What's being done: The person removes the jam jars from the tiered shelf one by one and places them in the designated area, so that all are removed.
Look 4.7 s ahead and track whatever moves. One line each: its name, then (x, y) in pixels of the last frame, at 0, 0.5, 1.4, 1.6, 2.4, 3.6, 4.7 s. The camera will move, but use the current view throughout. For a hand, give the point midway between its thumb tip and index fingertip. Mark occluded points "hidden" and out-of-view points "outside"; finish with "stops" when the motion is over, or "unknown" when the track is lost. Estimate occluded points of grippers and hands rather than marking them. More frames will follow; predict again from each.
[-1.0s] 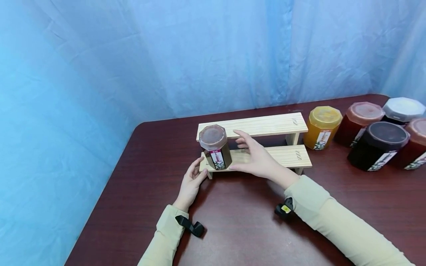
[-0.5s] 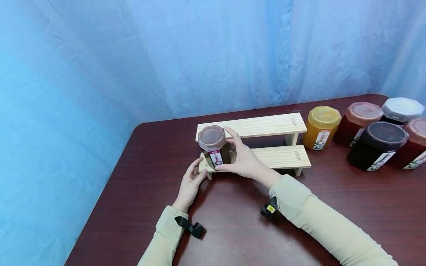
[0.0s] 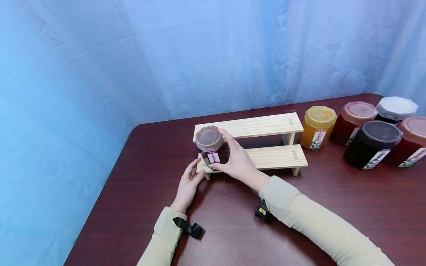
dark jam jar with pink and white label: (212, 147) (211, 146) (218, 151) (219, 152) (227, 157) (253, 157) (301, 155)
right hand: (218, 147) (216, 147) (222, 152) (224, 153) (232, 158) (258, 156) (306, 154)

